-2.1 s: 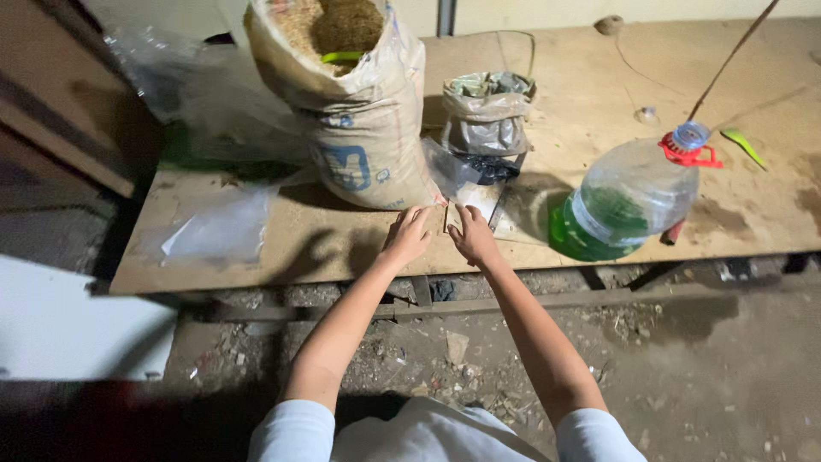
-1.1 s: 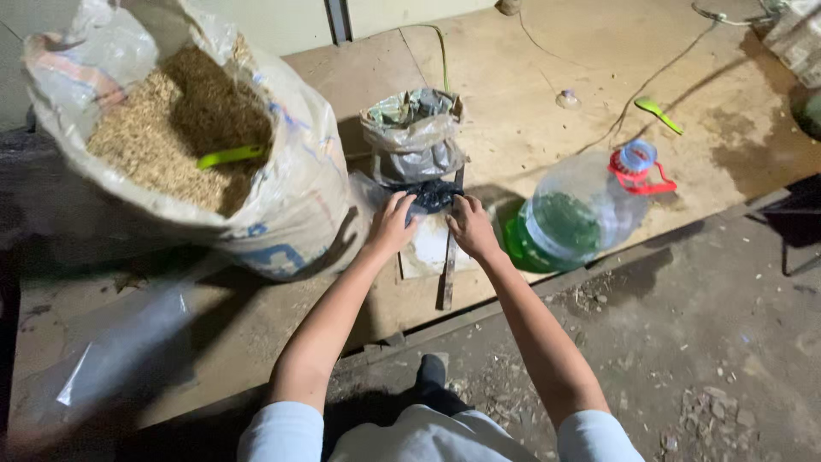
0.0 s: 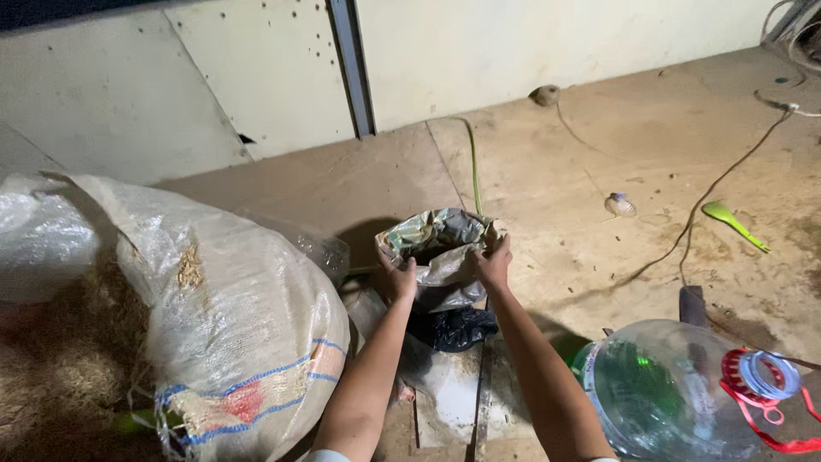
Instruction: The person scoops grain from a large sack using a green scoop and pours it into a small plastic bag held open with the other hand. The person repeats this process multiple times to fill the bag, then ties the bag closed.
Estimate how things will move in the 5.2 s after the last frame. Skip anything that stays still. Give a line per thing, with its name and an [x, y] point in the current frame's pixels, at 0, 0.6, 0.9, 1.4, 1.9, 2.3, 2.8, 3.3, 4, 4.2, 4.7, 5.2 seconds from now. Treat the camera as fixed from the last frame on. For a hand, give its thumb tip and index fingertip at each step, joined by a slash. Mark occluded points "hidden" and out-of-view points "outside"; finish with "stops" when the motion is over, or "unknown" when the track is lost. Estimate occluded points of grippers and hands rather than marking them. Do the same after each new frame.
small sack of dark soil mix: [443, 254] [444, 251] [462, 255] [478, 371] outside outside outside outside outside outside outside outside
large woven sack of grain: [173, 321] [173, 321] [173, 321] [173, 321] [173, 321] [173, 321] [173, 321] [173, 321] [173, 321] [173, 321] [173, 321] [167, 305]
left hand: [414, 256]/[374, 245] [403, 262]/[384, 249] [407, 263]/[381, 253] [408, 356]/[383, 338] outside/[345, 443] outside outside outside outside outside outside/[135, 459] [131, 349]/[134, 324]
right hand: [475, 251]/[511, 232] [482, 253]/[499, 230] [510, 268]/[535, 239] [536, 375]/[562, 336] outside/[520, 445] outside outside outside outside outside [299, 448]/[321, 428] [337, 332]/[337, 315]

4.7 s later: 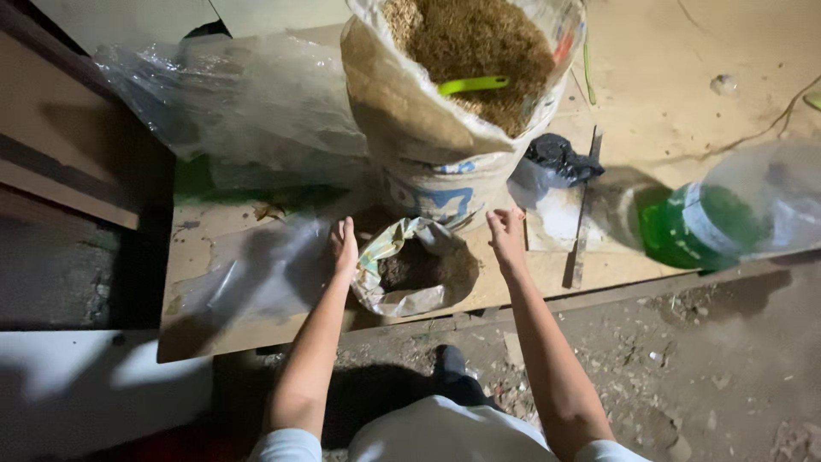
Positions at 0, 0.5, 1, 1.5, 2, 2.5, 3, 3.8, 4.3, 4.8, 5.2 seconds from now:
large woven sack of grain: [459, 103] [454, 75] [453, 63] [446, 74] [443, 72] [443, 50] [440, 43] [440, 41] outside [442, 17] [440, 8]
green plastic scoop: [472, 85] [472, 85] [472, 85] [472, 85] [472, 85] [472, 85] [472, 85] [472, 85] [483, 43] [493, 8] outside
left hand: [348, 215]/[351, 222] [375, 130]/[368, 116] [376, 111]/[374, 99] [376, 118]/[376, 106] [376, 113]/[376, 102] [377, 98]/[377, 88] [376, 82]/[376, 72] [351, 74]/[353, 62] [441, 56]/[425, 9] [454, 74]/[440, 21] [468, 92]/[453, 32]
right hand: [491, 217]/[496, 215] [543, 130]/[533, 125] [534, 122]/[525, 113] [523, 120]/[512, 111] [520, 112]/[508, 102] [511, 75]/[505, 62] [499, 50]/[491, 43] outside [448, 20]/[448, 17] [452, 23]/[450, 9] outside

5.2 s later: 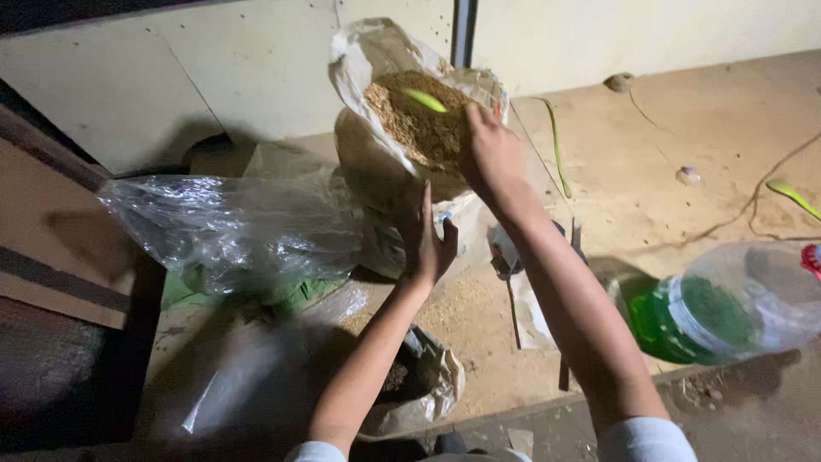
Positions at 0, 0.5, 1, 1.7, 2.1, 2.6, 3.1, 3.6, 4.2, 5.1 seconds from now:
large woven sack of grain: [417, 154] [402, 231] stops
green plastic scoop: [430, 103] [581, 207] [567, 257] [535, 244] [559, 284] [537, 332] [514, 337] [399, 360] [413, 370] [407, 350]
small clear plastic bag: [503, 249] [503, 249] [503, 249] [516, 242] [514, 246] [513, 281] [388, 332] [362, 377] stops
left hand: [448, 227]/[428, 179] [520, 297]/[528, 270] [534, 288]/[536, 266] [528, 258]/[533, 251] [502, 263]/[504, 271] [517, 268]/[523, 270] [389, 336]/[380, 322] [378, 429]/[371, 388] [362, 417]/[351, 421] [341, 377]/[345, 385]
right hand: [490, 132]/[476, 106] [576, 237]/[588, 237] [552, 268]/[548, 264] [529, 251]/[527, 246] [545, 284]/[540, 282] [529, 345]/[526, 351] [496, 351]/[490, 347] [380, 387]/[381, 385] [395, 394]/[392, 391] [386, 367]/[386, 367]

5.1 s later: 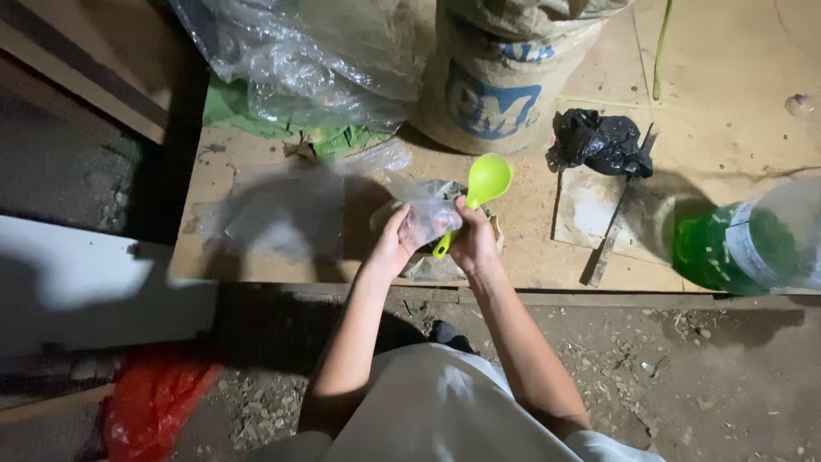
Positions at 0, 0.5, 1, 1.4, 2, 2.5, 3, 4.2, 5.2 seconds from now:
green plastic scoop: [480, 193] [462, 192] [452, 188] [460, 187] [454, 181] [414, 193] [441, 195] [423, 238] [453, 236]
small clear plastic bag: [423, 212] [417, 213] [409, 207] [413, 212] [402, 190] [397, 192] [415, 214] [378, 218] [368, 203]
left hand: [403, 209]/[405, 218] [399, 206]/[404, 222] [415, 219]/[410, 205] [404, 212]/[406, 221] [400, 203]/[391, 203] [407, 209]/[395, 200] [399, 238]/[391, 228] [385, 242]/[380, 241] [363, 211]/[354, 211]
right hand: [458, 202]/[457, 203] [446, 207]/[443, 204] [427, 219]/[427, 210] [435, 205]/[434, 208] [434, 196]/[431, 196] [420, 213]/[431, 178] [446, 217]/[446, 205] [424, 257]/[416, 243] [461, 249]/[467, 230]

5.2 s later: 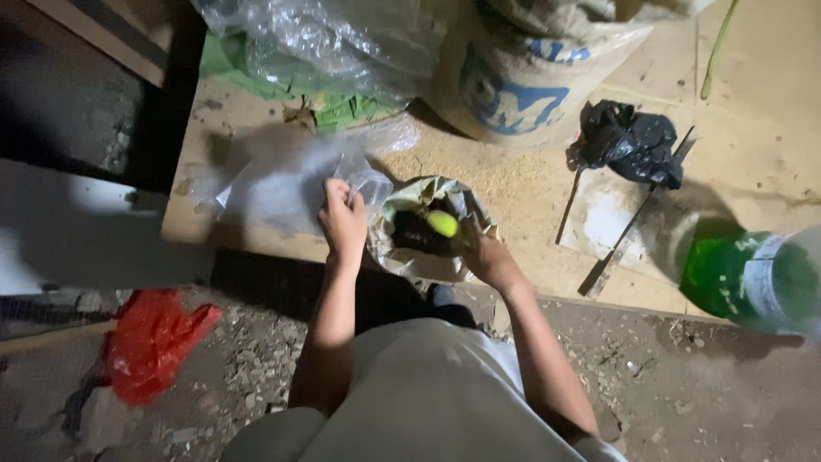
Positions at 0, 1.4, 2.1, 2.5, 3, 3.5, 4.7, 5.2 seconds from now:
green plastic scoop: [448, 227] hidden [466, 221] [452, 218] [443, 204] [432, 186] hidden hidden
small clear plastic bag: [362, 182] [379, 190] [398, 193] [398, 193] [402, 184] [403, 186] [388, 192] [392, 194]
left hand: [355, 191]/[346, 189] [371, 202]/[362, 197] [420, 199]/[408, 197] [430, 202]/[419, 198] [422, 200]/[413, 198] [397, 186]/[393, 192] [366, 185]/[366, 181] [372, 184]/[371, 179]
right hand: [455, 242]/[463, 222] [457, 237]/[458, 234] [483, 234]/[476, 229] [467, 230]/[469, 231] [450, 214]/[451, 217] [460, 202]/[457, 206] [432, 222]/[434, 222] [434, 230]/[440, 229]

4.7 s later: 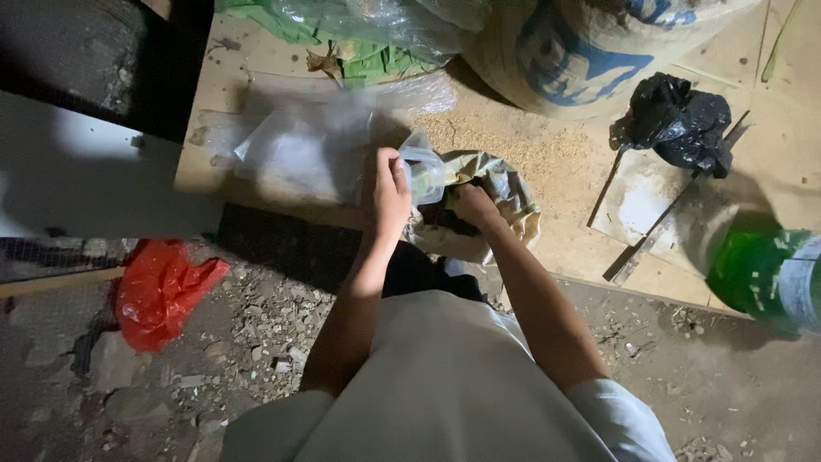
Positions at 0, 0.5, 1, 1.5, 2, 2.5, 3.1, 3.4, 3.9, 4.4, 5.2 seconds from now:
green plastic scoop: hidden hidden [490, 212] [478, 198] [465, 184] [451, 169] [486, 212] [475, 212] [459, 212] [445, 212] hidden
small clear plastic bag: [421, 171] [426, 174] [439, 173] [432, 169] [427, 166] [433, 161] [417, 168] [418, 166] [420, 167] [422, 168] [428, 166]
left hand: [398, 160]/[397, 155] [405, 161]/[403, 155] [422, 159]/[420, 155] [446, 173]/[440, 170] [440, 172]/[441, 163] [419, 150]/[417, 148] [391, 144]/[391, 142] [394, 148]/[394, 146] [396, 151]/[395, 148] [399, 146]/[398, 145] [407, 143]/[407, 141]
right hand: [456, 198]/[456, 198] [460, 212]/[466, 211] [507, 223]/[504, 225] [494, 207]/[500, 206] [481, 184]/[481, 189] [480, 206]/[471, 182] [499, 222]/[497, 228] [465, 214]/[465, 216] [443, 201]/[453, 203] [450, 213]/[454, 208] [474, 215]/[477, 203]

